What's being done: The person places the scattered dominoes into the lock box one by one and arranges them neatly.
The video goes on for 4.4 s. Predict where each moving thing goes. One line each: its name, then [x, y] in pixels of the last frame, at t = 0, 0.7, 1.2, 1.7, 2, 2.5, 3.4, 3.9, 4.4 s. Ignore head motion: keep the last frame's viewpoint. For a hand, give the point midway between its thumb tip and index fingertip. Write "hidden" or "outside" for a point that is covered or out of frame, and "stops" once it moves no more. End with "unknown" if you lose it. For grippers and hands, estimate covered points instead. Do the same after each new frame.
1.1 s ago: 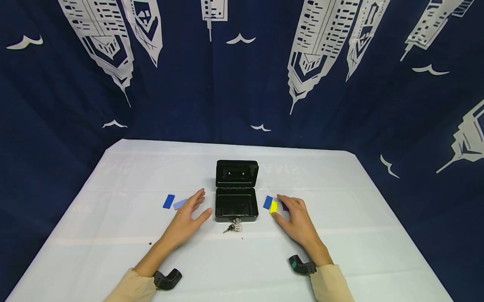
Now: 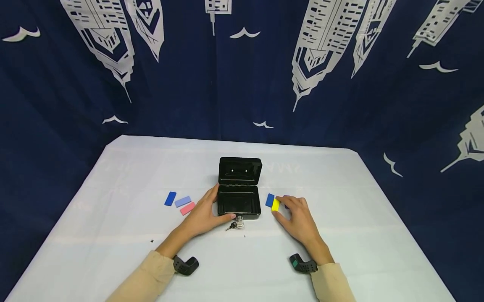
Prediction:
yellow domino: [275, 205] [275, 205] [276, 203] [274, 199] [270, 197] [258, 194] [234, 194] [228, 199] [224, 204]
right hand: [281, 206] [280, 206] [280, 204] [279, 200] [274, 197] [262, 195] [239, 195] [233, 200] [229, 204]

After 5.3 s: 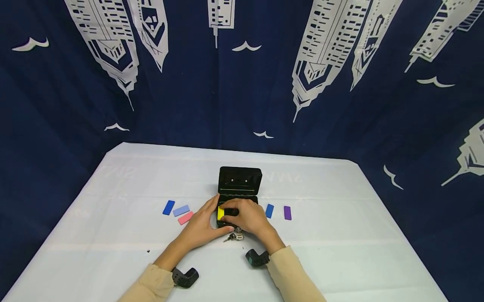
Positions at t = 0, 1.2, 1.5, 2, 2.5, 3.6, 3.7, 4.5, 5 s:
blue domino: [269, 211] [269, 211] [269, 211] [269, 211] [269, 211] [270, 211] [270, 210] [267, 202] [257, 202]
right hand: [226, 212] [244, 207] [254, 205] [265, 204] [270, 208] [273, 212] [273, 211] [271, 203] [261, 202]

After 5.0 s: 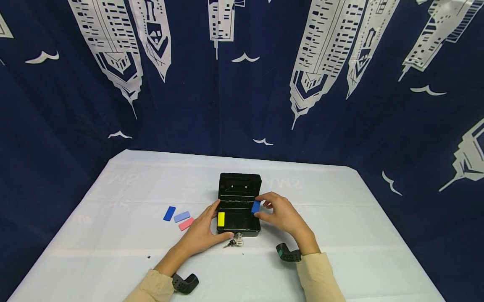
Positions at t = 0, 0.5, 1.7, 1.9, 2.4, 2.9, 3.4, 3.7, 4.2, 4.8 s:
blue domino: [256, 206] [248, 208] [232, 217] [231, 216] [230, 219] stops
right hand: [260, 207] [252, 209] [237, 219] [237, 220] [236, 218] [234, 220] [233, 220] [235, 219] [242, 215] [256, 210]

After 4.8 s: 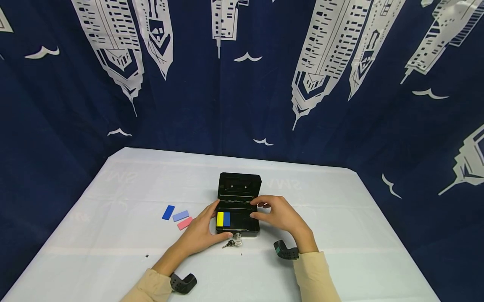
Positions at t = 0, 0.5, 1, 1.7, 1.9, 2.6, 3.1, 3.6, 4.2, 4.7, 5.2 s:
purple domino: [286, 219] [286, 219] [286, 219] [286, 219] [286, 219] [286, 219] [286, 217] [283, 215] [277, 209] [269, 207] [258, 209]
right hand: [256, 211] [268, 208] [281, 206] [287, 214] [287, 215] [289, 220] [290, 219] [286, 216] [280, 210] [272, 209] [262, 210]

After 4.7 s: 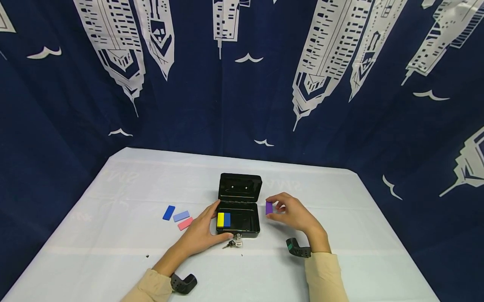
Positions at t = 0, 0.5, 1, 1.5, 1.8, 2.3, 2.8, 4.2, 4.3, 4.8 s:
purple domino: [269, 208] [259, 209] [249, 212] [240, 215] [238, 216] [236, 219] stops
right hand: [272, 210] [262, 211] [253, 212] [244, 215] [242, 217] [240, 220] [239, 221] [243, 216] [245, 215] [254, 210]

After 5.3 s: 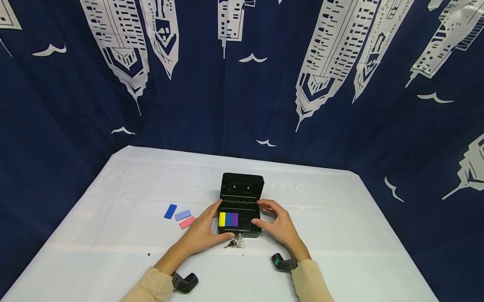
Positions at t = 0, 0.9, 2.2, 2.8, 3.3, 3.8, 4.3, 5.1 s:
blue domino: [170, 211] [170, 211] [170, 211] [170, 211] [170, 211] [172, 212] [174, 207] [193, 209]

